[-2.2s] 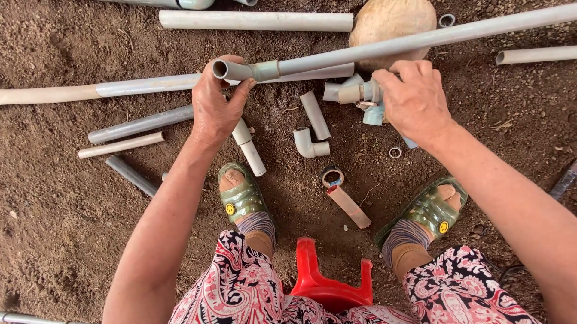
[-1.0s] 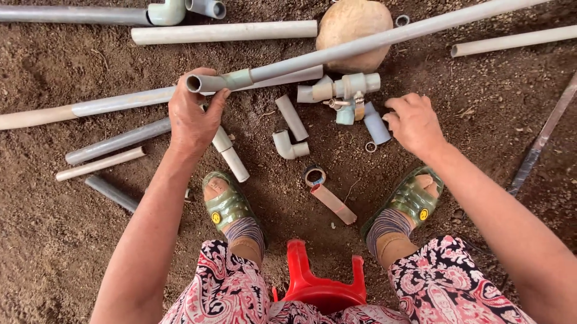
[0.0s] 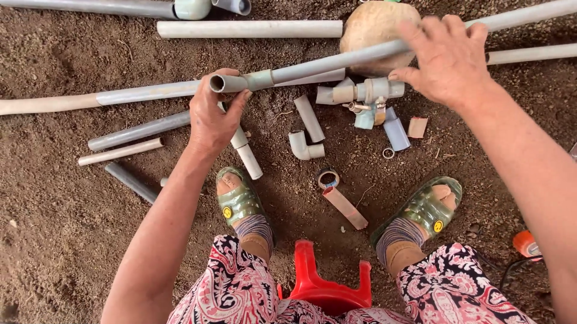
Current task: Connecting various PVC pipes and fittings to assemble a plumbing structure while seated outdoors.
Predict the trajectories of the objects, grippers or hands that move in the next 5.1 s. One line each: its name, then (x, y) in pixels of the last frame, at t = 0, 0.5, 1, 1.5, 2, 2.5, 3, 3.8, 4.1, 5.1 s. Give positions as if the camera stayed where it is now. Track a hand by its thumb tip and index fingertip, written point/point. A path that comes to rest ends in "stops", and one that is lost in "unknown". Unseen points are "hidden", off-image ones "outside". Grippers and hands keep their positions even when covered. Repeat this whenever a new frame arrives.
long gray PVC pipe with elbow: (392, 49) (417, 46) (444, 43) (448, 41) stops
short light-gray PVC pipe piece: (229, 84) (233, 93) (282, 134) (358, 147) stops
short gray PVC pipe piece: (165, 182) (165, 182) (165, 182) (165, 182) (194, 189) (179, 164) (232, 135) (252, 126) (255, 136) (264, 154)
left hand: (248, 93)/(235, 76) (250, 96)/(238, 82) (293, 146)/(292, 139) (234, 144)/(229, 143) (204, 191)/(185, 165) (191, 172)/(179, 168) (231, 136)/(242, 124) (254, 136)/(250, 114) (264, 143)/(257, 123) (272, 158)/(260, 152)
right hand: (390, 80)/(397, 26) (364, 70)/(364, 42) (367, 67)/(368, 55) (367, 70)/(365, 55) (367, 71)/(364, 53) (369, 70)/(367, 51) stops

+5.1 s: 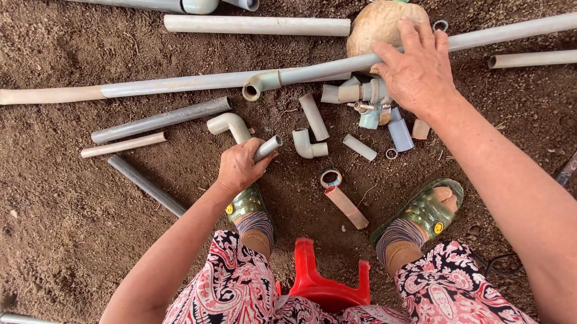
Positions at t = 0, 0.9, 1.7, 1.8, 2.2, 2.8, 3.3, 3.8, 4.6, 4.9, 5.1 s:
short gray PVC pipe piece: (266, 148) (264, 140) (264, 139) (264, 140) (263, 138) (262, 135) (309, 159) (323, 154) (393, 105) (403, 96) (411, 103)
left hand: (273, 154)/(262, 148) (271, 146)/(259, 143) (271, 147)/(258, 142) (272, 147)/(259, 142) (272, 145)/(258, 140) (271, 144)/(258, 136) (314, 177)/(312, 173) (279, 165)/(276, 161) (285, 162)/(280, 158) stops
right hand: (373, 70)/(373, 52) (372, 72)/(371, 54) (373, 71)/(373, 56) (373, 71)/(374, 56) (376, 73)/(376, 50) (378, 72)/(381, 41) (324, 164)/(297, 145) (335, 166)/(328, 144) (399, 116)/(398, 98) (407, 107)/(414, 90) (412, 113)/(419, 96)

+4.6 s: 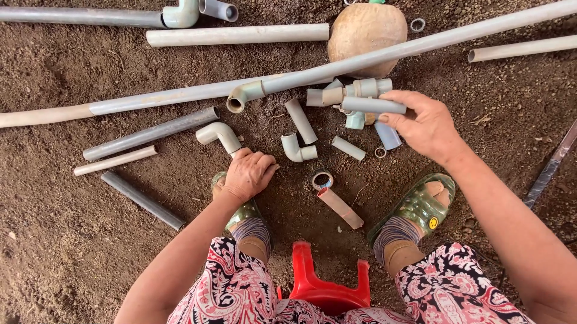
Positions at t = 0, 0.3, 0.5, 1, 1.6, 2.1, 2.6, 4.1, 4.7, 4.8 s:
short gray PVC pipe piece: (373, 105) (385, 96) (394, 102) stops
blue-gray PVC reducer coupling: (388, 134) (388, 134) (388, 134) (388, 134) (394, 123) (411, 117) (407, 124) hidden outside outside
small tan sandpaper roll: (404, 128) (404, 128) (404, 128) hidden hidden hidden hidden (417, 61) (341, 57) (362, 50)
left hand: (276, 167)/(271, 163) (276, 167)/(271, 163) (276, 168)/(271, 163) (276, 169)/(272, 164) (277, 168)/(272, 163) (277, 168)/(272, 163) (277, 168)/(272, 163) (440, 191)/(524, 105) (341, 190)/(415, 157) (366, 204)/(469, 168)
right hand: (381, 115)/(379, 98) (390, 106)/(395, 89) (396, 111)/(402, 94) (400, 112)/(414, 98) (392, 140)/(400, 110) (401, 127)/(417, 104) (401, 135)/(416, 119) outside (481, 248)/(554, 120) (482, 256)/(562, 136)

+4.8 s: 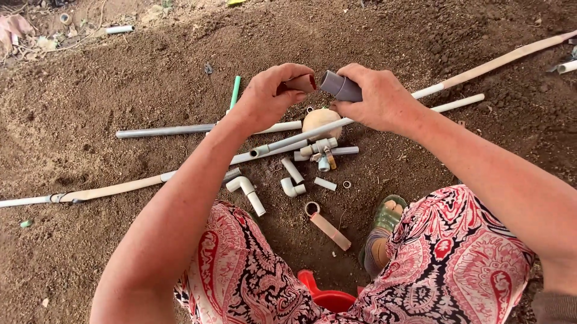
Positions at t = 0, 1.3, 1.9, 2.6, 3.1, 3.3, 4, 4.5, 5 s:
blue-gray PVC reducer coupling: (342, 87) (332, 95) (333, 93) (351, 70) (342, 105) (342, 97) (338, 90) (340, 91) (336, 101)
small tan sandpaper roll: (300, 84) (306, 84) (313, 81) hidden hidden hidden (313, 83) (313, 87) (308, 101)
left hand: (300, 97)/(312, 76) (310, 43)/(308, 80) (317, 51)/(315, 72) (340, 105)/(331, 79) (328, 120)/(328, 96) (329, 90)/(322, 87) (316, 63)/(308, 62) (315, 71)/(319, 69) (319, 89)/(320, 85)
right hand: (335, 109)/(335, 77) (319, 118)/(327, 85) (315, 116)/(328, 101) (343, 58)/(348, 53) (335, 112)/(341, 97) (338, 125)/(338, 107) (331, 116)/(335, 95) (333, 117)/(339, 95) (336, 118)/(339, 95)

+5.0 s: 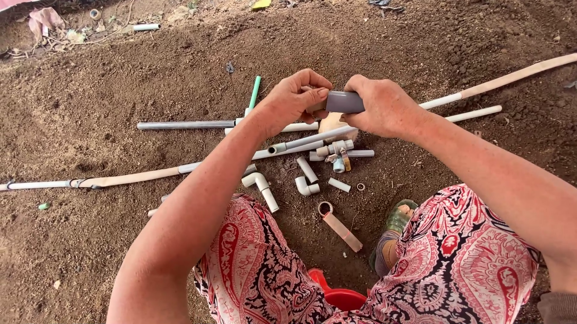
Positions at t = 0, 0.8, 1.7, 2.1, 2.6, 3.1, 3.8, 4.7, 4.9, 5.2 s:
blue-gray PVC reducer coupling: (345, 102) (345, 106) (343, 101) (345, 103) (348, 116) (349, 116) (360, 118) (348, 101) (345, 97) (342, 94)
small tan sandpaper roll: (317, 102) (321, 106) hidden hidden hidden hidden (364, 200) stops
left hand: (328, 90)/(329, 86) (333, 98)/(328, 93) (326, 85)/(331, 83) (327, 91)/(331, 93) (331, 126)/(334, 108) (333, 129)/(337, 111) (326, 137)/(332, 117) (343, 112)/(338, 90) (342, 109)/(335, 89) (351, 106)/(335, 97)
right hand: (345, 118)/(348, 96) (341, 126)/(346, 102) (341, 120)/(345, 95) (348, 126)/(349, 101) (352, 140)/(353, 115) (352, 141)/(354, 118) (363, 139)/(367, 122) (347, 122)/(350, 101) (343, 115)/(355, 96) (347, 111)/(352, 98)

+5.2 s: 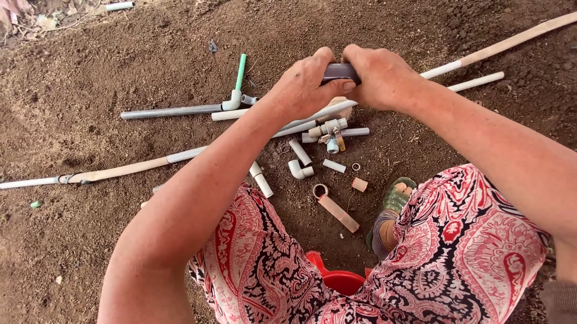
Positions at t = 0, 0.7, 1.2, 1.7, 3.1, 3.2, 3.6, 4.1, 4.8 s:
blue-gray PVC reducer coupling: (341, 74) (346, 82) (333, 85) (336, 89) (342, 99) (345, 101) (340, 95) (345, 103) (345, 95)
left hand: (350, 86)/(333, 77) (338, 95)/(335, 73) (328, 103)/(328, 93) (328, 105)/(325, 95) (333, 106)/(330, 92) (335, 107)/(331, 92) (329, 105)/(331, 91) (338, 123)/(336, 98) (337, 113)/(330, 92)
right hand: (345, 92)/(351, 78) (342, 99)/(344, 80) (353, 74)/(349, 72) (353, 88)/(349, 78) (338, 124)/(348, 112) (341, 131)/(349, 117) (339, 120)/(348, 101) (349, 129)/(358, 105) (350, 120)/(357, 97)

